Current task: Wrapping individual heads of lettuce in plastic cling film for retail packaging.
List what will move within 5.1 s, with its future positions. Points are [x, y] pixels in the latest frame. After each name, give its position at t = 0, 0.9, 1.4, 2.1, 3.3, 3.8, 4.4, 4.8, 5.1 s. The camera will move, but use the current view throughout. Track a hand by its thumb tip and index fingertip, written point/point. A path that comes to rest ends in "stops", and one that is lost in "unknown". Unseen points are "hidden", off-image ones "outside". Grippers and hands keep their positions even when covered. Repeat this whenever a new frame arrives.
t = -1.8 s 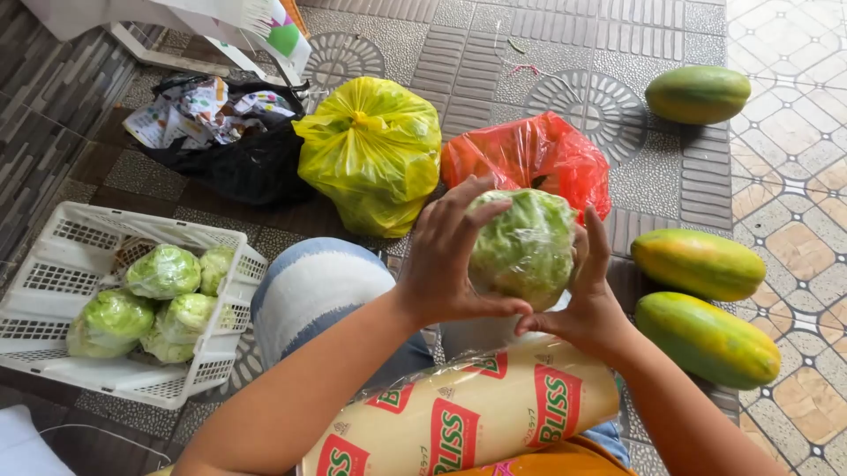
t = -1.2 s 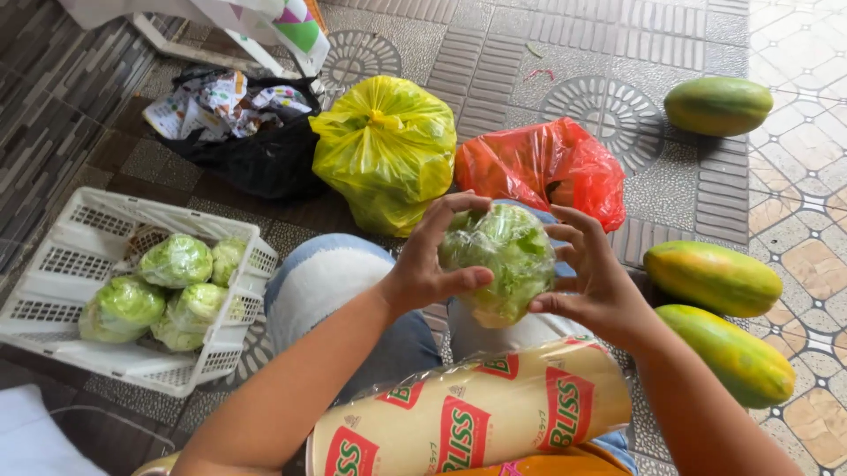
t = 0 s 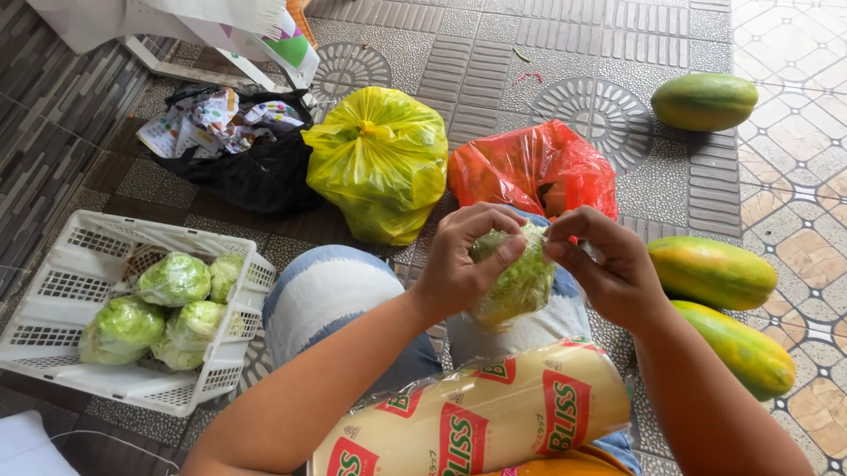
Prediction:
film-wrapped lettuce head: [510, 274] [502, 272] [503, 276] [510, 295] [507, 259] [497, 271] [502, 287] [483, 279] [506, 288]
left hand: [519, 241]/[520, 240] [487, 213]/[485, 234] [478, 220]/[511, 218] [477, 276]/[541, 274] [479, 196]/[493, 231] [489, 181]/[488, 196] [491, 206]/[486, 226] [492, 191]/[472, 212] [502, 212]/[487, 230]
right hand: [551, 247]/[546, 249] [586, 210]/[582, 211] [542, 242]/[543, 245] [515, 209]/[507, 217] [559, 209]/[554, 218] [524, 230]/[522, 236] [524, 231]/[513, 227] [521, 238]/[520, 246] [536, 232]/[530, 239]

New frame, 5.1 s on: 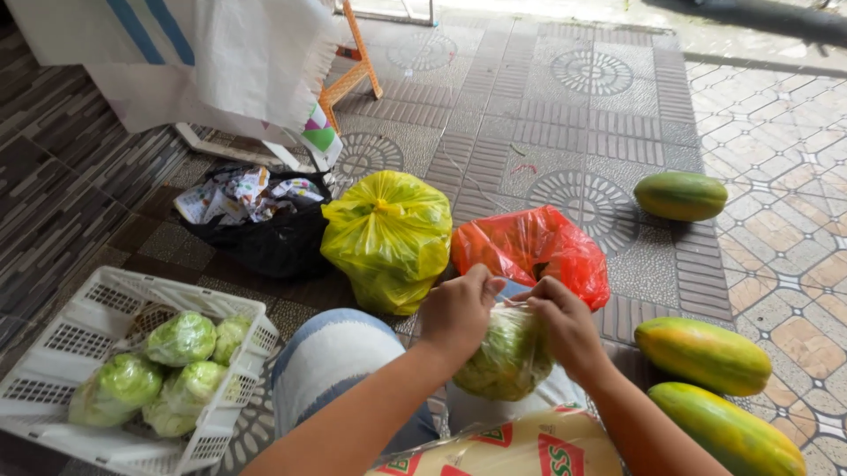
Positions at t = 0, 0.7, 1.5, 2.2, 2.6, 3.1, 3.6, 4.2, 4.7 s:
film-wrapped lettuce head: [504, 350] [493, 348] [483, 363] [414, 283] [279, 254] [221, 241] [232, 230] [231, 243] [235, 245]
left hand: [500, 279]/[487, 295] [494, 284]/[476, 291] [476, 321]/[464, 328] [405, 273]/[382, 246] [234, 271]/[279, 247] [222, 256]/[162, 263] [226, 250]/[182, 251] [208, 265]/[177, 259] [199, 260]/[190, 249]
right hand: [532, 299]/[526, 305] [523, 310]/[526, 314] [503, 399]/[496, 319] [416, 276]/[415, 232] [373, 294]/[380, 303] [364, 330]/[374, 318] [361, 337]/[368, 333] [390, 327]/[396, 328] [398, 317]/[405, 319]

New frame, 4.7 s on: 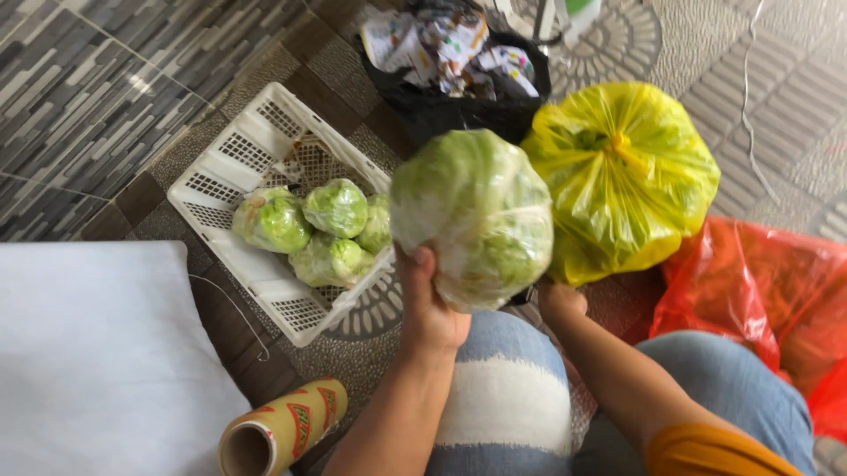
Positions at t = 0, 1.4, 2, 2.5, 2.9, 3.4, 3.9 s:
film-wrapped lettuce head: [471, 218] outside outside outside outside outside outside
left hand: [424, 235]/[406, 188] outside outside/[846, 458] [818, 450]/[812, 448] outside outside/[838, 447] outside/[820, 460]
right hand: [560, 285]/[564, 288] outside/[829, 475] outside outside outside outside/[782, 452] outside/[813, 409]

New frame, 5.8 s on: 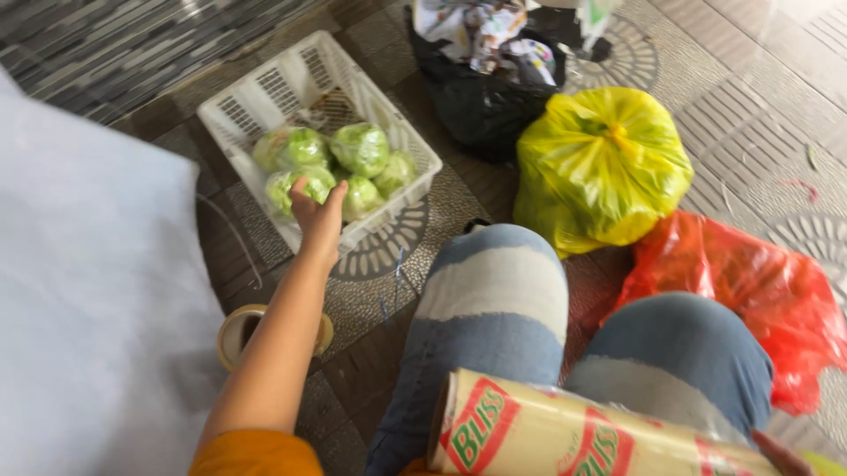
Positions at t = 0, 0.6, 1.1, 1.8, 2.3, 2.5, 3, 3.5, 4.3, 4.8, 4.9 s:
large Bliss cling film roll: [602, 439] outside outside outside outside outside [656, 451] [627, 439] stops
red plastic bag: [735, 291] [735, 291] [735, 291] [735, 291] [735, 291] [735, 291] [749, 301] [803, 298] stops
left hand: [343, 183]/[312, 183] outside/[597, 424] [624, 475]/[609, 464] outside outside [755, 472]/outside [620, 339]/[610, 358] [595, 323]/[587, 345] [601, 327]/[591, 349] stops
right hand: outside/[760, 441] outside outside outside outside outside [691, 336]/[731, 332] [801, 251]/[758, 249] [708, 372]/[709, 382] [657, 357]/[699, 364] [666, 353]/[697, 359]

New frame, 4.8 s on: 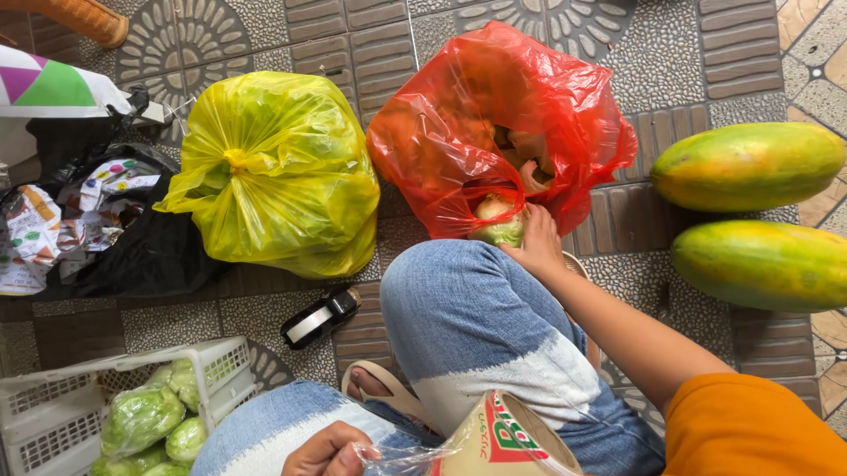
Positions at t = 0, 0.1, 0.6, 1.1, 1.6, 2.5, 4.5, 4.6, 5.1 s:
leafy lettuce head: [500, 222] [498, 219] [490, 219] [515, 225] [615, 210] outside hidden [715, 405] outside
large Bliss cling film roll: [500, 439] [499, 438] [497, 436] [491, 442] [490, 463] outside outside outside outside
left hand: [360, 440]/[376, 459] [362, 437]/[378, 458] [358, 434]/[374, 455] [358, 437]/[377, 451] [354, 434]/[372, 448] outside outside outside outside
right hand: [498, 245]/[529, 203] [496, 239]/[525, 200] [480, 243]/[511, 207] [499, 225]/[506, 207] [650, 207]/[597, 183] outside unknown

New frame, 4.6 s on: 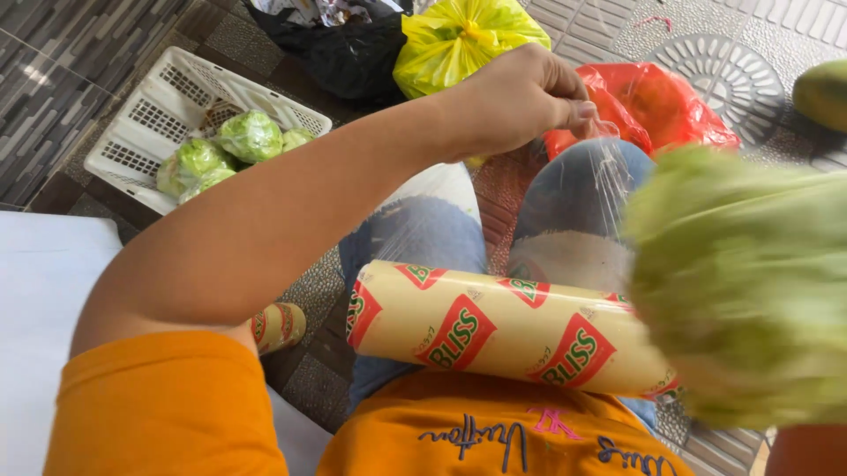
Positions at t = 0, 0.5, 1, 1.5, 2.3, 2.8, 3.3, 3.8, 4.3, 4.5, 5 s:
leafy lettuce head: [741, 284] [549, 279] [538, 248] [525, 252] [556, 267] [547, 270] [543, 271] [538, 268] stops
large Bliss cling film roll: [516, 329] [525, 346] [526, 341] [532, 339] [542, 343] stops
left hand: [593, 114]/[583, 139] [581, 76]/[571, 105] [570, 58]/[563, 90] [577, 64]/[574, 90] [583, 195]/[578, 207] [581, 207]/[570, 216] [594, 215]/[601, 184] [582, 172]/[584, 203] [579, 176]/[597, 201] [575, 171]/[594, 194] [579, 174]/[597, 203]
right hand: outside/[809, 320] [624, 291]/[559, 217] [614, 269]/[554, 181] [581, 272]/[533, 195] [622, 253]/[645, 235] [649, 203]/[664, 211] [680, 172]/[667, 180] [636, 207]/[653, 184] [608, 170]/[610, 183] [627, 191]/[626, 185] [609, 207]/[619, 215]

